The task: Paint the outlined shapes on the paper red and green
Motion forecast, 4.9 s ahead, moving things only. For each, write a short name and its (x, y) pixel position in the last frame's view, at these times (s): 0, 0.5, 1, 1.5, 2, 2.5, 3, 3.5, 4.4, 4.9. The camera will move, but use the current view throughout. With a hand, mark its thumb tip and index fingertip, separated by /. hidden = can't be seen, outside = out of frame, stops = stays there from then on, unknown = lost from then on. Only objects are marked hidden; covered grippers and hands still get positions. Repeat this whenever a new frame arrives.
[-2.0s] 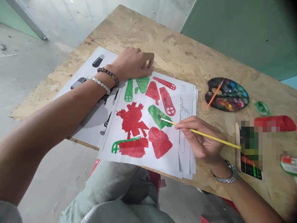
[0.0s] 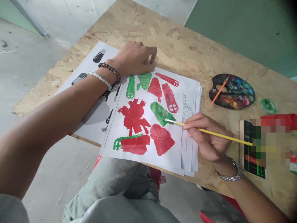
yellow paintbrush: (219, 135) (214, 131) (219, 130) (223, 129) (228, 130) (219, 129) (217, 127) (217, 128) (221, 128) (230, 130)
left hand: (152, 67)/(156, 64) (152, 65)/(154, 65) (150, 64)/(152, 64) (149, 64)/(150, 63) (150, 63)/(150, 63) (150, 64)/(150, 62) (150, 65)/(151, 63) (151, 66)/(154, 65) (149, 65)/(150, 63) (149, 65)/(150, 63)
right hand: (190, 129)/(184, 131) (188, 125)/(180, 125) (190, 124)/(183, 125) (193, 122)/(186, 124) (197, 123)/(189, 125) (193, 123)/(185, 124) (192, 121)/(184, 123) (191, 121)/(182, 122) (193, 123)/(186, 126) (199, 124)/(192, 128)

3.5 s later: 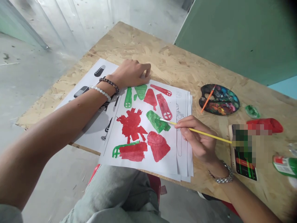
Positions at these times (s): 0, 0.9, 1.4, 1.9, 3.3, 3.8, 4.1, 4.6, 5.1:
yellow paintbrush: (205, 134) (209, 134) (216, 135) (217, 138) (218, 140) (219, 133) (217, 133) stops
right hand: (183, 127)/(176, 129) (185, 129)/(179, 132) (190, 130)/(185, 134) (191, 133)/(185, 138) (191, 135)/(185, 139) (193, 129)/(188, 133) (192, 128)/(186, 132) (190, 125)/(184, 129) (189, 125)/(184, 128)

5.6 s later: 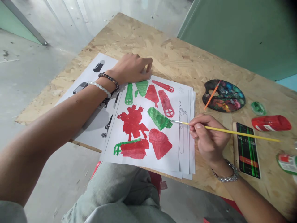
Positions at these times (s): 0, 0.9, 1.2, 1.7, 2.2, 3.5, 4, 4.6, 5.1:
yellow paintbrush: (223, 130) (224, 129) (224, 128) (224, 129) (222, 130) (215, 124) (218, 125) (215, 125) (214, 124)

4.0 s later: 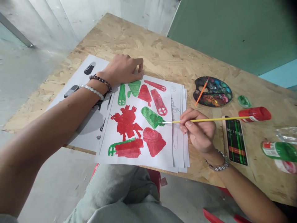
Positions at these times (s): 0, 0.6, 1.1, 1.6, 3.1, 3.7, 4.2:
yellow paintbrush: (206, 120) (203, 120) (202, 119) (201, 120) (200, 120) (203, 117) (211, 115)
right hand: (185, 121)/(181, 125) (185, 121)/(181, 124) (184, 120)/(180, 123) (182, 123)/(178, 126) (180, 121)/(177, 123) (183, 117)/(179, 119) (190, 114)/(187, 116)

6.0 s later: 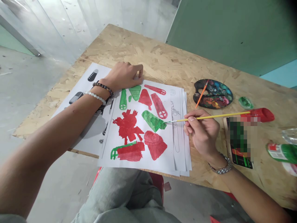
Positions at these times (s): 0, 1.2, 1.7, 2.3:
right hand: (187, 116)/(185, 119) (190, 115)/(189, 117) (187, 117)/(183, 120) (196, 113)/(198, 114)

